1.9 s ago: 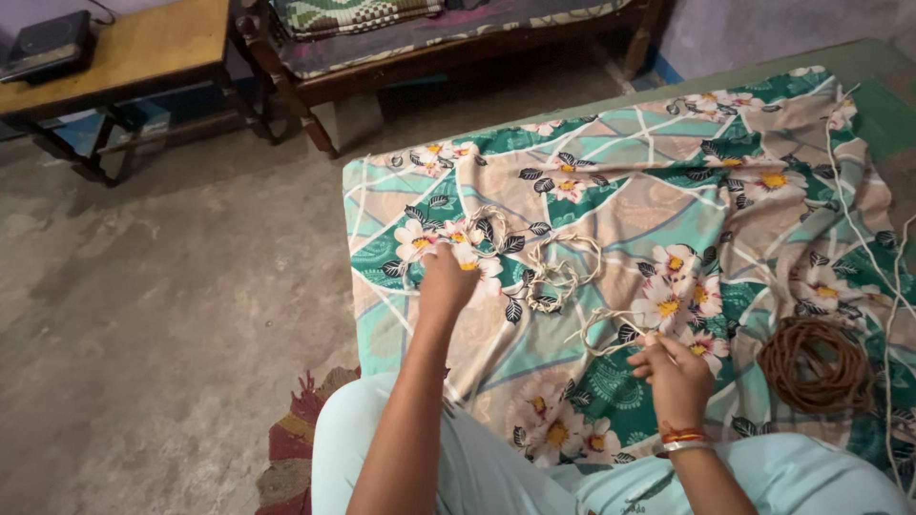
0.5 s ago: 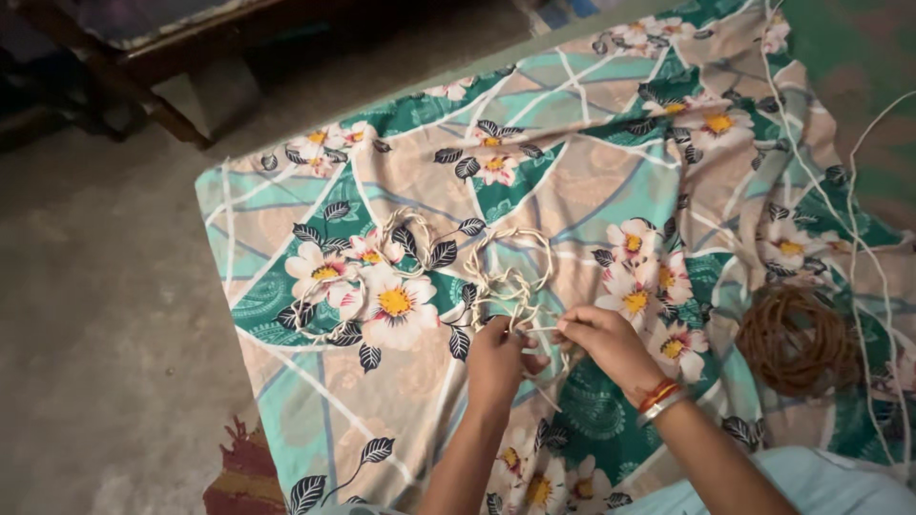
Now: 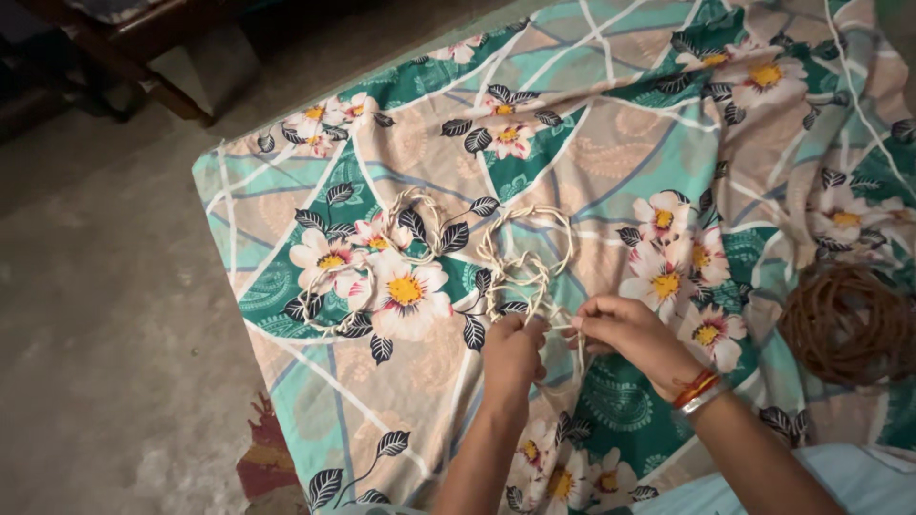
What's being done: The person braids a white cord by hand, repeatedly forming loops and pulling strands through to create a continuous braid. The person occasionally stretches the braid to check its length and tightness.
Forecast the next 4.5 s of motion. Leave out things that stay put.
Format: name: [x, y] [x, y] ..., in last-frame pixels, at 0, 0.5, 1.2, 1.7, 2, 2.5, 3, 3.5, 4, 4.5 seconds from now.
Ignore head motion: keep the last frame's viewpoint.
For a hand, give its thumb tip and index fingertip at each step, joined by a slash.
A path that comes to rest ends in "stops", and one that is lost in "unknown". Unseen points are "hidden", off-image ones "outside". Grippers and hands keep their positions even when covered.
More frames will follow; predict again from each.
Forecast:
white cord twisted into a loose loop: [561, 338] [563, 350] [586, 368] [583, 362] [588, 365] [587, 355] [580, 346] stops
left hand: [538, 325]/[542, 337] [555, 328]/[555, 321] [568, 316]/[568, 342] [567, 310]/[574, 338] [572, 320]/[564, 348] [561, 308]/[559, 322] [559, 303]/[561, 310] [565, 306]/[565, 311] [560, 309]/[562, 310] [566, 314]/[574, 322]
right hand: [581, 319]/[576, 329] [580, 323]/[583, 321] [574, 331]/[576, 322] [577, 335]/[570, 322] [577, 333]/[569, 316] [632, 278]/[591, 307] [597, 327]/[573, 305] [584, 306]/[574, 299] [586, 326]/[575, 304] [582, 315]/[574, 306]

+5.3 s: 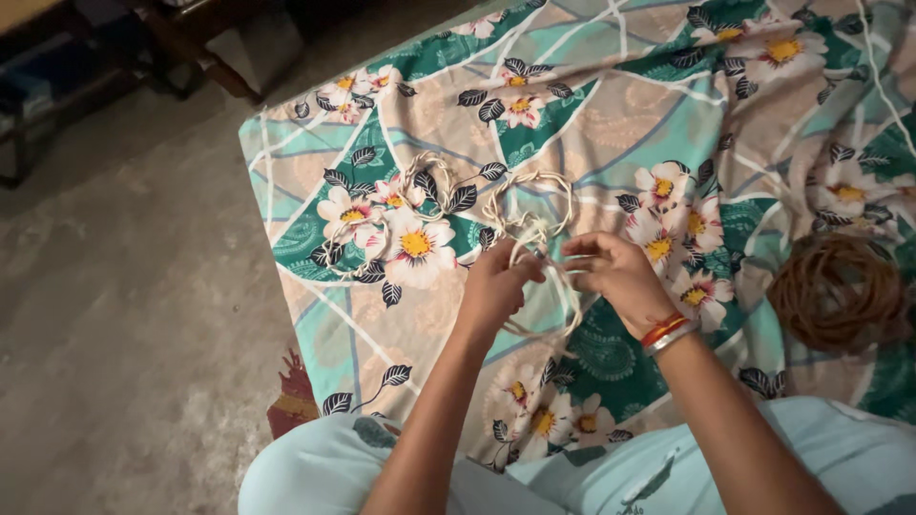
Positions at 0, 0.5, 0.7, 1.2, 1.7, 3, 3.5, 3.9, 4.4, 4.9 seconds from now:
white cord twisted into a loose loop: [547, 290] [550, 305] [550, 304] [546, 308] [564, 345] [563, 307] [555, 296] [560, 310] [563, 318] [572, 330]
left hand: [532, 260]/[536, 266] [548, 264]/[547, 295] [546, 263]/[544, 290] [551, 267]/[533, 293] [558, 344]/[551, 319] [549, 320]/[550, 309] [533, 311]/[535, 300] [529, 310]/[534, 298] [524, 300]/[539, 300] [553, 315]/[559, 318]
right hand: [575, 278]/[566, 248] [567, 280]/[557, 252] [572, 275]/[560, 256] [570, 263]/[565, 264] [595, 373]/[590, 328] [630, 313]/[603, 307] [629, 314]/[613, 304] [585, 344]/[585, 333] [600, 345]/[595, 335] [586, 349]/[616, 338]

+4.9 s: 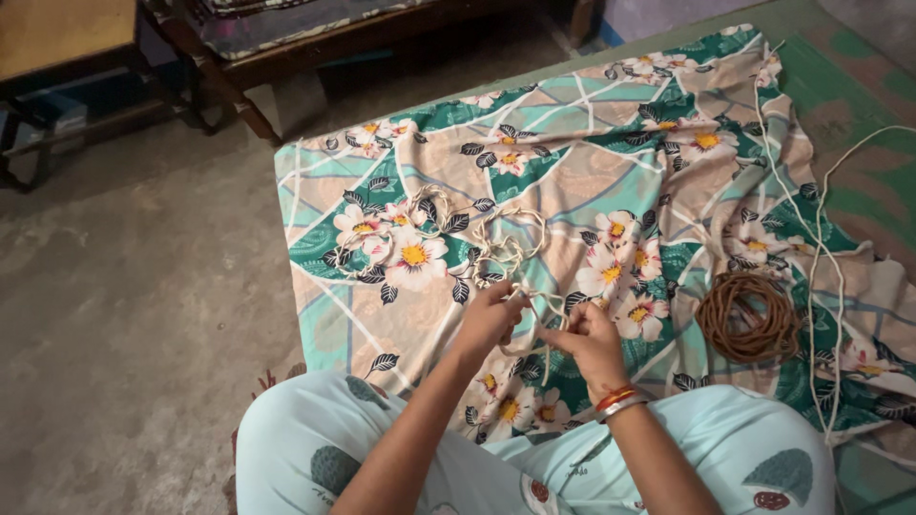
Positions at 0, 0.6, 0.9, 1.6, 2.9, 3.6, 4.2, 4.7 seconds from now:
white cord twisted into a loose loop: [534, 315] [546, 334] [543, 334] [531, 321] [527, 315] [527, 322] [539, 325] [554, 326]
left hand: [521, 301]/[525, 306] [517, 305]/[532, 330] [523, 314]/[537, 332] [505, 298]/[522, 303] [495, 284]/[512, 295] [502, 292]/[509, 296] [490, 298]/[499, 300] [507, 304]/[511, 306]
right hand: [544, 331]/[567, 324] [551, 336]/[562, 333] [553, 334]/[566, 336] [551, 313]/[555, 316] [556, 314]/[547, 328] [553, 319]/[549, 321] [566, 315]/[558, 314] [576, 310]/[576, 311]

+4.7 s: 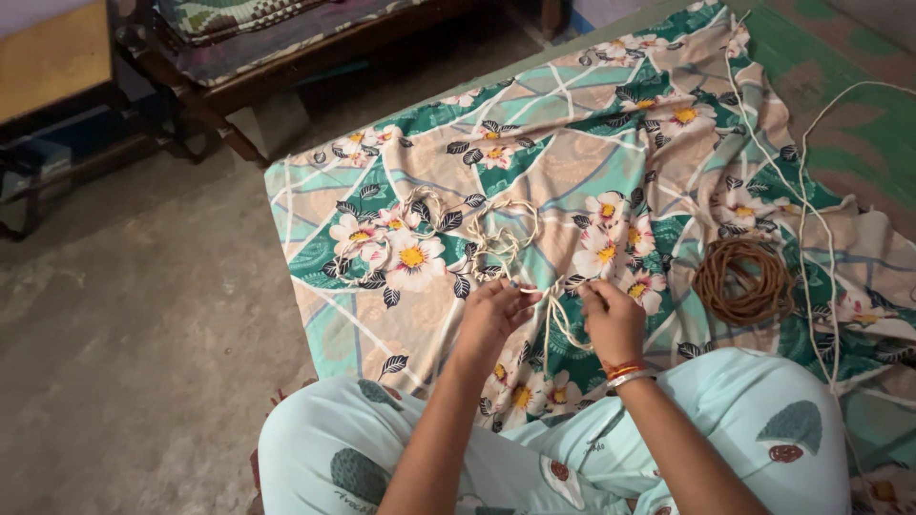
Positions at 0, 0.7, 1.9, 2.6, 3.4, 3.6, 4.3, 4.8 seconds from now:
white cord twisted into a loose loop: [561, 306] [540, 297] [519, 300] [534, 295] [560, 328] [555, 316] [565, 294] [566, 290]
left hand: [514, 289]/[518, 291] [512, 284]/[523, 286] [490, 268]/[496, 271] [487, 269]/[490, 274] [547, 347]/[550, 327] [561, 349]/[552, 339] [565, 326]/[555, 307] [569, 323]/[538, 296]
right hand: [581, 289]/[581, 290] [545, 311]/[553, 302] [540, 323]/[539, 315] [600, 276]/[597, 297] [583, 291]/[571, 302] [578, 294]/[565, 302] [568, 301]/[570, 294] [570, 292]/[577, 291]

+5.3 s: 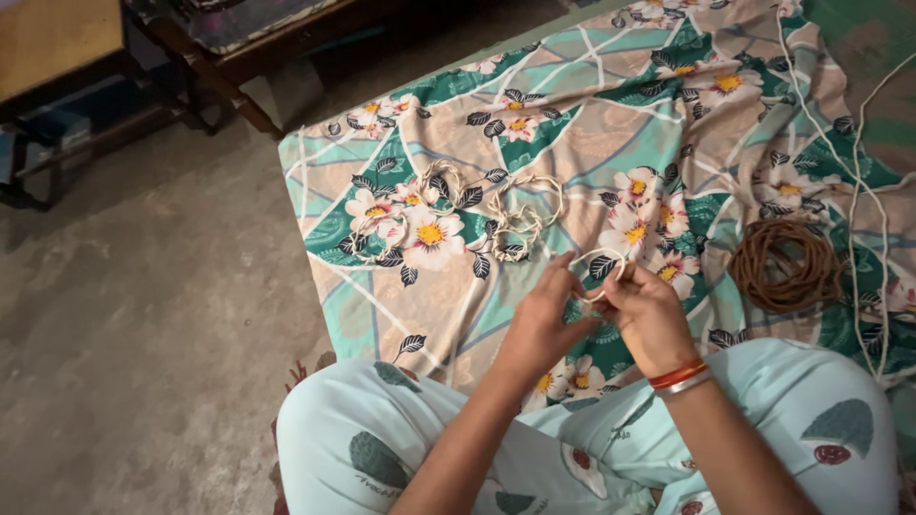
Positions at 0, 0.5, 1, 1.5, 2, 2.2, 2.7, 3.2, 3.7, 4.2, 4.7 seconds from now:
white cord twisted into a loose loop: [595, 278] [581, 286] [590, 278] [568, 261] [563, 270] [560, 268] [561, 270] [557, 272] [557, 271] [550, 282] [545, 291]
left hand: [597, 323]/[575, 289] [593, 322]/[563, 271] [593, 309]/[582, 275] [545, 280]/[548, 280] [539, 273]/[544, 266] [555, 283]/[553, 251] [557, 293]/[549, 238] [542, 272]/[541, 243] [537, 268]/[541, 239] [521, 266]/[524, 239] [524, 263]/[522, 238]
right hand: [611, 279]/[611, 280] [592, 298]/[587, 275] [588, 300]/[582, 272] [595, 291]/[605, 276] [590, 297]/[593, 266] [588, 298]/[590, 266] [582, 297]/[588, 272] [576, 305]/[587, 272] [578, 306]/[586, 273] [570, 314]/[576, 282] [554, 313]/[572, 277]

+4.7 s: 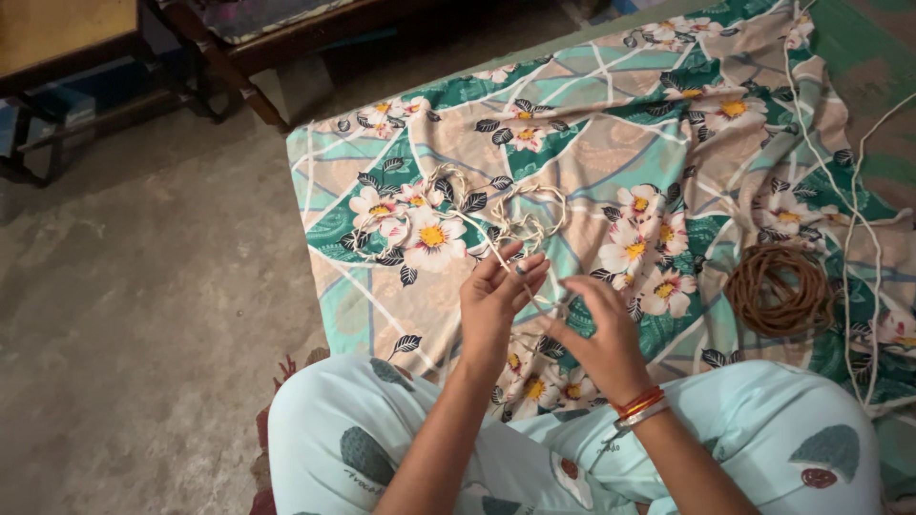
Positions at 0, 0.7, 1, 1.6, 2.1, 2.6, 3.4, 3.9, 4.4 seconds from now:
white cord twisted into a loose loop: [538, 298] [557, 330] [547, 336] [531, 347] [562, 378] [563, 362] [563, 345] [544, 352] [533, 353]
left hand: [520, 268]/[519, 244] [487, 250]/[491, 232] [543, 291]/[550, 281] [527, 278]/[522, 277] [548, 279]/[537, 281] [550, 296]/[557, 288] [541, 279]/[548, 267] [537, 273]/[549, 272] [550, 293]/[548, 291]
right hand: [546, 320]/[567, 285] [593, 303]/[575, 306] [580, 322]/[563, 325] [530, 337]/[552, 293] [545, 326]/[536, 323] [550, 327]/[543, 342] [538, 319]/[532, 330] [540, 323]/[530, 327] [545, 327]/[545, 317]

